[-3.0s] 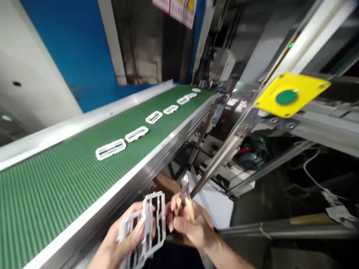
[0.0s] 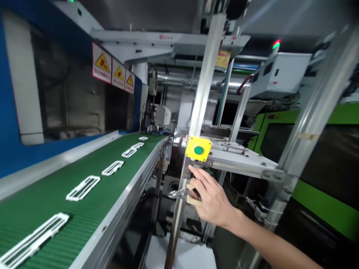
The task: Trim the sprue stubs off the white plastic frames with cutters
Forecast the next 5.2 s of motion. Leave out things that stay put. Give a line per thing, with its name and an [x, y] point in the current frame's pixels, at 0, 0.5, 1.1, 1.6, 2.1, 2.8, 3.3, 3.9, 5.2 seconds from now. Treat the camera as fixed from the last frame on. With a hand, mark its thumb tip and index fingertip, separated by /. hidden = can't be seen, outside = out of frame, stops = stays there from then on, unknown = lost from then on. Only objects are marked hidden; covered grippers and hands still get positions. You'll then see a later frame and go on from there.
cutters with beige handles: [186, 196] [188, 180] [172, 242] outside outside outside outside outside hidden
right hand: [194, 196]/[188, 189] [202, 180]/[194, 169] [175, 241]/[169, 226] outside outside outside outside outside unknown

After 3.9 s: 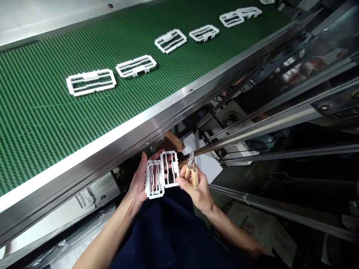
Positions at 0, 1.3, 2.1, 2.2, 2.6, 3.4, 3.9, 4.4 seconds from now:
cutters with beige handles: [191, 170] [157, 201] [43, 73] [12, 45] [152, 169] [168, 180] [168, 172] [167, 172]
stack of white plastic frames: [154, 179] hidden [136, 220] [136, 222] [110, 229] [127, 205] [132, 200] [129, 201]
white plastic frame: [91, 81] [91, 81] [88, 90] [84, 85] [147, 193] [162, 199] [160, 194] [161, 195]
right hand: [179, 179]/[184, 178] [152, 212]/[156, 204] [82, 91]/[69, 76] [69, 81]/[59, 67] [141, 200]/[152, 184] [161, 201]/[166, 190] [162, 192]/[166, 186] [162, 193]/[166, 185]

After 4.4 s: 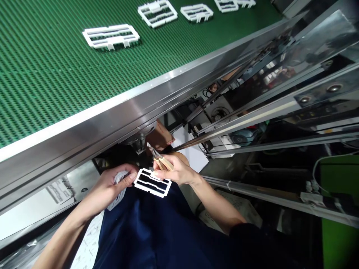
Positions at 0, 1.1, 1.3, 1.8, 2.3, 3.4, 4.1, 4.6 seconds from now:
cutters with beige handles: [160, 158] [154, 183] [167, 182] [174, 188] [175, 189] [163, 165] [158, 179] [160, 181]
stack of white plastic frames: [118, 189] [117, 198] [122, 196] [136, 188] [144, 186] [122, 197] [114, 210] [114, 213]
white plastic frame: [153, 182] [144, 209] [145, 209] [154, 205] [158, 205] [138, 189] [126, 205] [126, 209]
left hand: [138, 175]/[139, 176] [136, 197]/[138, 202] [142, 196]/[143, 202] [153, 188]/[150, 197] [161, 189]/[155, 196] [128, 177]/[146, 167] [119, 194]/[141, 182] [119, 196]/[142, 184]
right hand: [155, 179]/[159, 172] [150, 195]/[149, 187] [172, 184]/[167, 176] [183, 188]/[181, 181] [194, 183]/[186, 182] [146, 177]/[154, 175] [161, 182]/[159, 173] [164, 182]/[166, 180]

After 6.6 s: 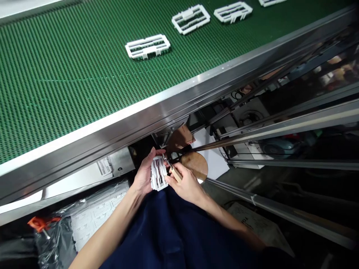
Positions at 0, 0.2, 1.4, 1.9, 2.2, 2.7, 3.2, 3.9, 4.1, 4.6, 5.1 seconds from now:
cutters with beige handles: [173, 170] [174, 166] hidden hidden [152, 173] [158, 176] [142, 179] [69, 174] [75, 172] stops
stack of white plastic frames: [158, 174] [160, 174] hidden hidden outside stops

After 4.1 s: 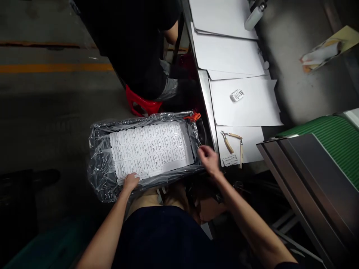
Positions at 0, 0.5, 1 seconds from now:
right hand: [199, 150]/[198, 148] [160, 169]/[163, 168] [159, 169]/[161, 169]

